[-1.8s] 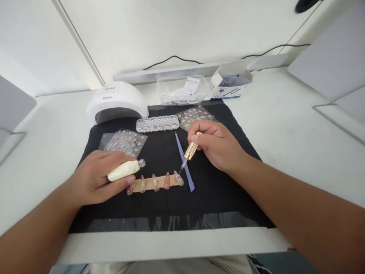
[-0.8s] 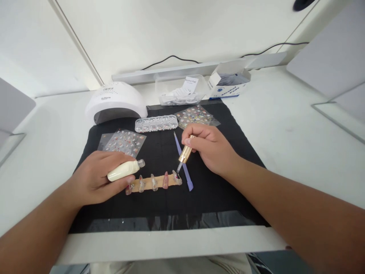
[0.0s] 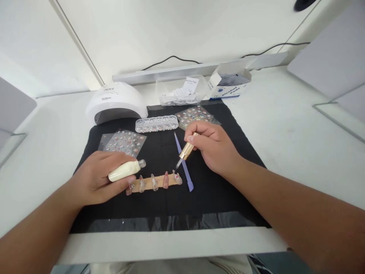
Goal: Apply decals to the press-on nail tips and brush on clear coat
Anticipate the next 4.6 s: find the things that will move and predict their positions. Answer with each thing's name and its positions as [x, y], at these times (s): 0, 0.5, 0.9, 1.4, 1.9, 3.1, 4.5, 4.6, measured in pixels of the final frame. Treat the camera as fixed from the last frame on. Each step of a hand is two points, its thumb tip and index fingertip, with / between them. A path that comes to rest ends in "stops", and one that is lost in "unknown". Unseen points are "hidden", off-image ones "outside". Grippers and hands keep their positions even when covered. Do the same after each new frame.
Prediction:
gold polish cap with brush: [188, 149] [188, 150] [190, 153] [190, 150] [191, 148] [179, 147] [190, 151] [191, 150]
left hand: [130, 171]/[137, 169] [130, 171]/[136, 169] [129, 172]/[135, 170] [130, 173]/[136, 169] [131, 173]/[135, 169] [137, 176]/[140, 170] [130, 173]/[135, 170] [131, 172]/[135, 169]
right hand: [187, 138]/[189, 143] [187, 139]/[189, 143] [188, 142]/[189, 145] [188, 139]/[190, 142] [189, 136]/[191, 140] [179, 136]/[182, 139] [190, 141]/[191, 146] [190, 140]/[192, 146]

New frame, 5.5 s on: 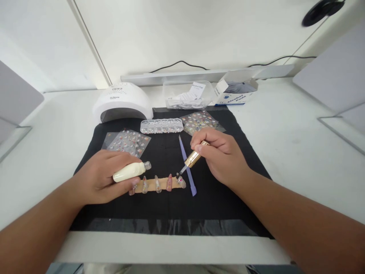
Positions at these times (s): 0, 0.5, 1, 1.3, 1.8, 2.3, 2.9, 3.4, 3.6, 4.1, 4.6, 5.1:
cream nail polish bottle: [131, 171] [134, 171] [137, 171] [138, 171] [137, 171] [139, 171] [139, 174] [139, 176] [140, 174] [130, 167] [126, 162] [127, 164]
gold polish cap with brush: [194, 156] [192, 151] [185, 150] [182, 150] [183, 150] [179, 154] [166, 165] [166, 167] [175, 161] [196, 149] [197, 156] [197, 155]
left hand: [134, 174]/[141, 171] [139, 174]/[142, 172] [140, 176]/[144, 170] [140, 175]/[143, 171] [139, 176]/[142, 171] [139, 177]/[143, 171] [140, 178]/[143, 173] [140, 180]/[141, 179] [139, 179]/[142, 175] [134, 169]/[139, 166] [132, 165]/[133, 163] [132, 165]/[134, 163]
right hand: [194, 145]/[195, 150] [192, 142]/[192, 145] [189, 140]/[187, 143] [187, 142]/[185, 144] [190, 140]/[187, 143] [183, 146]/[180, 147] [167, 162]/[166, 162] [168, 165]/[166, 165] [176, 157]/[173, 156] [195, 136]/[196, 142] [196, 145]/[195, 149] [197, 146]/[196, 149]

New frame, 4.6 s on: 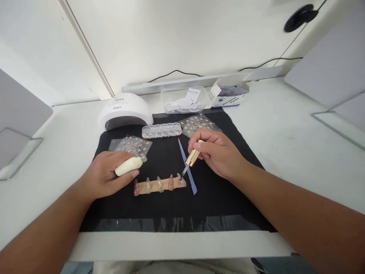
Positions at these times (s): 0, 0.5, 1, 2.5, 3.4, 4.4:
gold polish cap with brush: [193, 156] [194, 155] [191, 155] [191, 158] [197, 166] [192, 154]
right hand: [192, 146]/[191, 150] [192, 147]/[192, 150] [190, 145]/[191, 148] [190, 149]/[191, 153] [195, 156]/[197, 162] [191, 144]/[191, 148]

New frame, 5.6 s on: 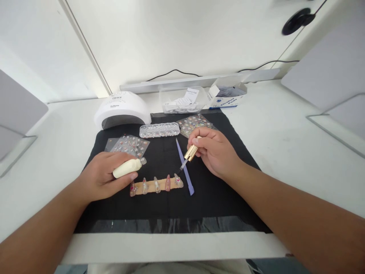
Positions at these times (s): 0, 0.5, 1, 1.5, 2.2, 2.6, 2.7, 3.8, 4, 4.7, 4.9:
cream nail polish bottle: [129, 167] [129, 167] [131, 167] [134, 170] [138, 170] [141, 172] [140, 169] [123, 166] [121, 160] stops
gold polish cap with brush: [192, 151] [188, 151] [190, 143] [181, 149] [172, 157] [166, 162] [166, 161] [176, 149] [176, 159] [175, 159] [173, 165]
left hand: [134, 169]/[136, 167] [134, 169]/[137, 166] [135, 168]/[138, 165] [139, 171]/[142, 168] [142, 174]/[143, 171] [146, 178]/[146, 173] [146, 178]/[146, 172] [128, 167]/[132, 163] [128, 163]/[127, 161] stops
right hand: [190, 141]/[192, 145] [186, 142]/[188, 146] [192, 131]/[193, 136] [184, 139]/[184, 143] [173, 153]/[171, 153] [170, 158]/[167, 160] [170, 159]/[167, 160] [174, 135]/[178, 138] [172, 149]/[175, 151] [173, 148]/[176, 152] [170, 154]/[174, 157]

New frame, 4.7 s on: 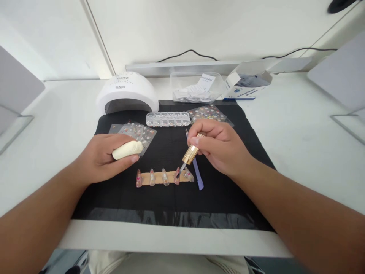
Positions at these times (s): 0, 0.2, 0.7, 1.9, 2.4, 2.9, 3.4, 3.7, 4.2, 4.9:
cream nail polish bottle: [128, 150] [129, 150] [129, 151] [137, 160] [140, 163] [134, 158] stops
gold polish cap with brush: [192, 152] [190, 159] [196, 145] [185, 140] [181, 145] [198, 140] [192, 155] [191, 156] [191, 159] [193, 154]
left hand: [137, 153]/[135, 151] [137, 154]/[135, 153] [138, 153]/[136, 153] [144, 164]/[145, 161] [145, 168]/[147, 165] [140, 162]/[142, 160] [139, 161]/[140, 157] stops
right hand: [190, 140]/[193, 145] [186, 146]/[190, 150] [193, 134]/[197, 137] [187, 128]/[191, 133] [180, 141]/[186, 137] [199, 130]/[200, 130] [191, 145]/[192, 148] [189, 146]/[190, 150] [189, 148]/[191, 152] [192, 144]/[193, 147]

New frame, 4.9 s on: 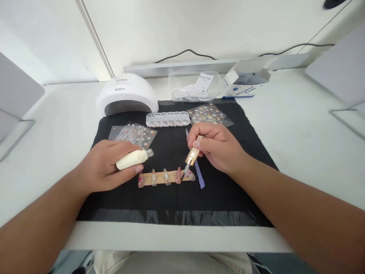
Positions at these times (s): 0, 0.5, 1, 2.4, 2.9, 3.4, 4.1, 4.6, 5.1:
cream nail polish bottle: [133, 159] [134, 159] [134, 159] [143, 162] [141, 162] [133, 156] stops
gold polish cap with brush: [193, 154] [197, 145] [195, 144] [181, 143] [182, 145] [187, 151] [186, 161] [183, 156] [184, 164]
left hand: [139, 162]/[141, 158] [139, 162]/[141, 158] [139, 162]/[141, 158] [147, 164]/[147, 162] [145, 165]/[146, 163] [138, 160]/[140, 156] stops
right hand: [192, 144]/[193, 147] [196, 136]/[197, 138] [193, 134]/[195, 136] [184, 138]/[182, 137] [182, 140]/[181, 140] [187, 141]/[189, 146] [185, 150]/[185, 156] [183, 148]/[184, 157] [186, 154]/[185, 164]

